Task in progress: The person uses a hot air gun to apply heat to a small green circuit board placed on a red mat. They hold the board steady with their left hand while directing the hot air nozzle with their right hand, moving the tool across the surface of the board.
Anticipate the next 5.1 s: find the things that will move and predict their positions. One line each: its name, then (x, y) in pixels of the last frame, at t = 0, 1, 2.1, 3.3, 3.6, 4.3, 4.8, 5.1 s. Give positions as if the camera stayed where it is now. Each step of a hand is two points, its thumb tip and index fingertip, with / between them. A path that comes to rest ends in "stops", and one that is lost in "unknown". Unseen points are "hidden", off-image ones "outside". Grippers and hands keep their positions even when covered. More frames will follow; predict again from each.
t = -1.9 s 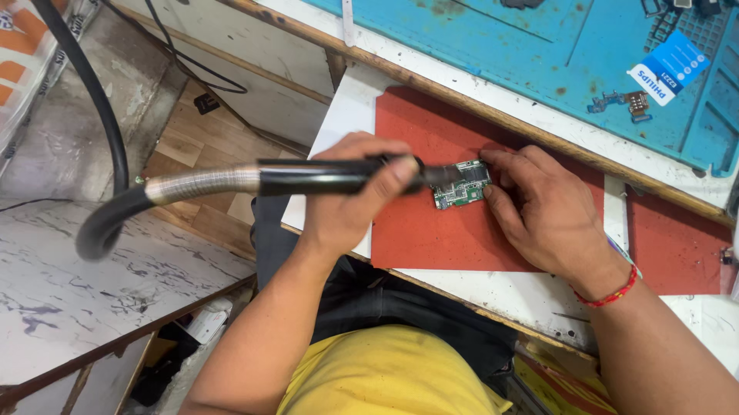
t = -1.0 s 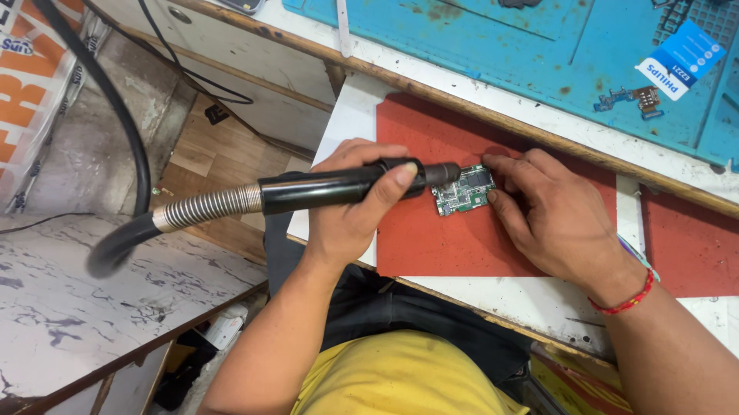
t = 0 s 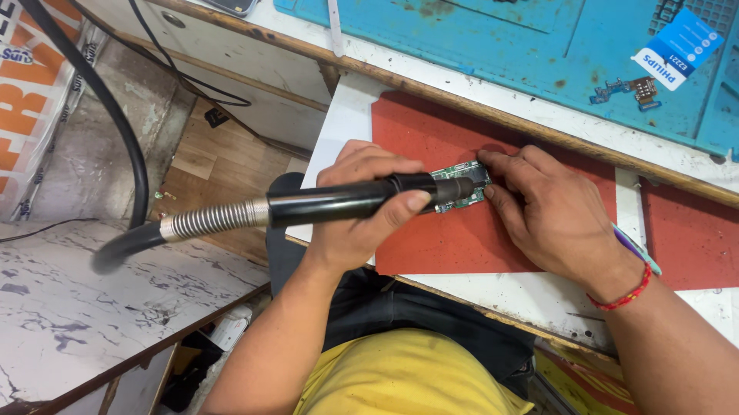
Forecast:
black hot air gun with hose: (330, 203) (334, 201) (322, 195) (324, 203) (325, 202) (329, 202) (321, 198) (315, 192)
left hand: (427, 200)/(416, 174) (427, 204)/(420, 181) (412, 183)/(404, 160) (418, 200)/(411, 169) (416, 191)/(406, 166) (419, 193)/(408, 168) (407, 180)/(398, 159) (396, 170)/(389, 149)

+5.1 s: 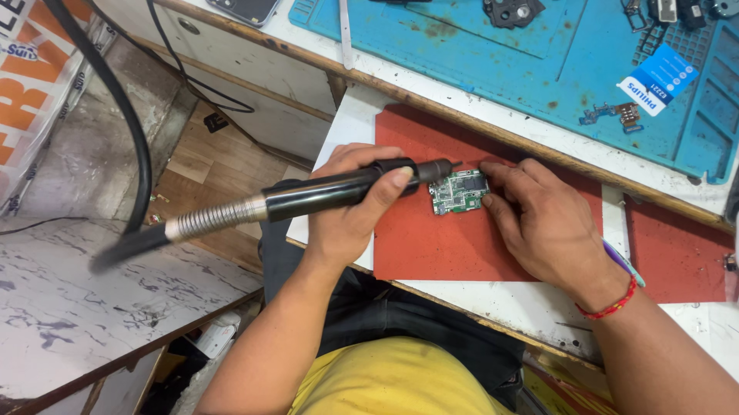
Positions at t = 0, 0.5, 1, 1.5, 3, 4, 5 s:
black hot air gun with hose: (324, 194) (325, 193) (320, 194) (328, 200) (316, 212) (327, 218) (330, 225)
left hand: (404, 175)/(397, 156) (406, 172)/(396, 153) (399, 175)/(396, 158) (415, 189)/(406, 166) (397, 194)/(388, 174) (413, 207)/(403, 178) (420, 207)/(405, 181)

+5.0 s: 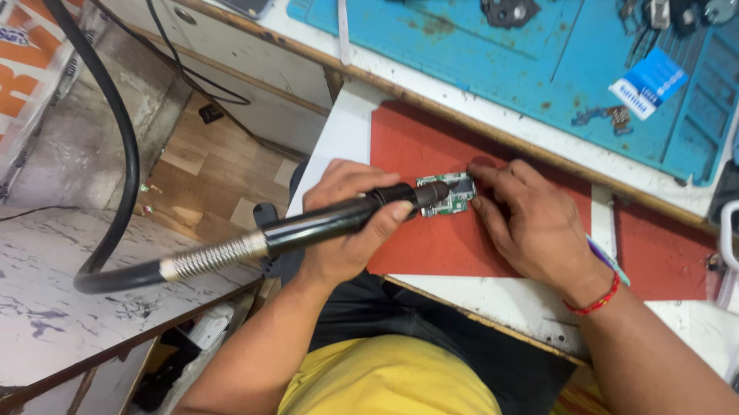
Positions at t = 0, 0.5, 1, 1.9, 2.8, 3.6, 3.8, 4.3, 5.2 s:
black hot air gun with hose: (320, 226) (316, 227) (309, 218) (308, 218) (308, 230) (306, 213) (312, 218) (311, 220) (319, 221)
left hand: (408, 210)/(395, 182) (408, 209)/(397, 182) (391, 188)/(381, 170) (392, 191)/(381, 172) (401, 213)/(392, 187) (392, 192)/(381, 170) (402, 195)/(384, 172) (398, 199)/(382, 179) (408, 205)/(393, 179)

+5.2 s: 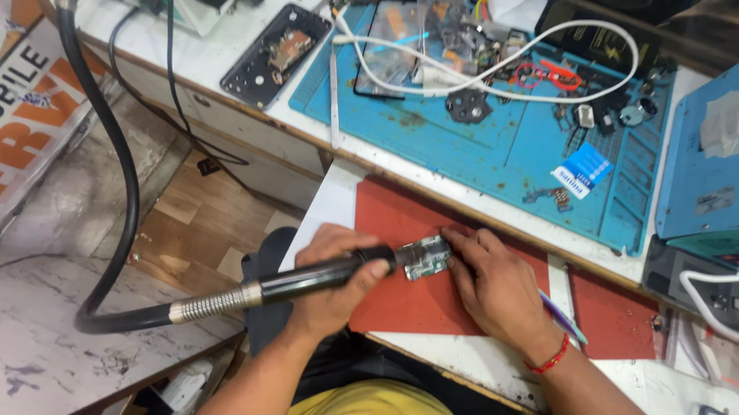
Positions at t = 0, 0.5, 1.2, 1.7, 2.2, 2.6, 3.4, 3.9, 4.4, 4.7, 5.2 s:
black hot air gun with hose: (307, 279) (309, 273) (315, 277) (301, 279) (296, 278) (299, 278) (307, 274) (298, 265) (298, 266) (301, 266) (295, 270)
left hand: (388, 267)/(375, 243) (388, 262)/(376, 235) (391, 266)/(379, 237) (378, 257)/(366, 233) (369, 259)/(361, 235) (376, 259)/(369, 242) (381, 257)/(371, 236) (370, 244)/(363, 226) (366, 240)/(361, 227) (375, 248)/(370, 231) (367, 246)/(363, 232)
right hand: (450, 259)/(445, 231) (451, 261)/(444, 231) (452, 258)/(449, 226) (452, 260)/(446, 229) (454, 262)/(445, 236) (454, 265)/(463, 261) (453, 261)/(449, 233) stops

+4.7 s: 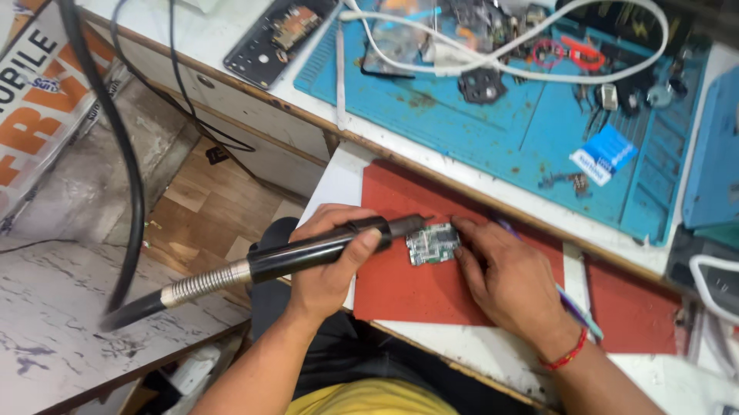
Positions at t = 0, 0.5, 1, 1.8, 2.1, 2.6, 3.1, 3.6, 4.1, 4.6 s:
black hot air gun with hose: (300, 254) (294, 257) (297, 256) (300, 257) (306, 262) (322, 272) (324, 271) (318, 274) (325, 276) (315, 277)
left hand: (377, 234)/(373, 217) (369, 232)/(365, 218) (374, 240)/(368, 218) (380, 240)/(370, 214) (390, 256)/(384, 233) (404, 273)/(394, 241) (406, 275)/(398, 240) (403, 279)/(393, 243) (408, 282)/(397, 243) (399, 286)/(395, 251)

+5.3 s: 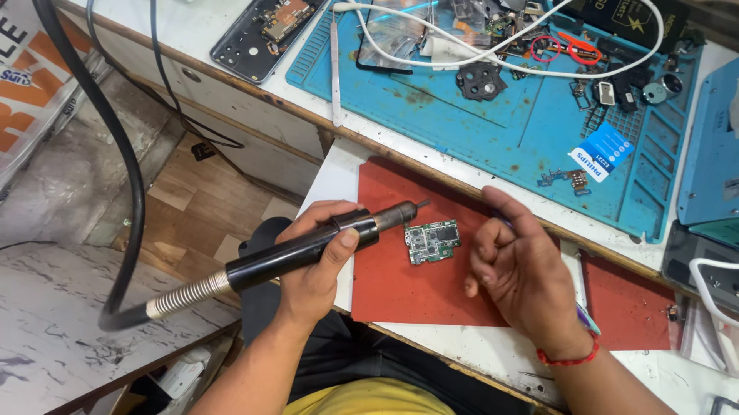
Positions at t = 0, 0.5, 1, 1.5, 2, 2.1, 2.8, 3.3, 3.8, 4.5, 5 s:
black hot air gun with hose: (284, 256) (301, 265) (305, 262) (300, 261) (309, 268) (301, 263) (291, 261) (296, 262) (298, 260) (301, 263) (290, 263)
left hand: (354, 234)/(355, 212) (388, 249)/(375, 226) (385, 247)/(375, 225) (384, 250)/(373, 224) (392, 257)/(379, 229) (386, 250)/(375, 224) (366, 229)/(351, 208) (371, 239)/(359, 218) (377, 241)/(367, 221) (380, 248)/(368, 226) (371, 243)/(358, 219)
right hand: (522, 235)/(486, 193) (459, 252)/(455, 220) (458, 251)/(454, 211) (459, 244)/(459, 211) (456, 249)/(454, 218) (455, 250)/(453, 220) (460, 244)/(458, 216) (459, 246)/(458, 216) (458, 247)/(453, 214) (454, 247)/(450, 212) (457, 250)/(452, 219)

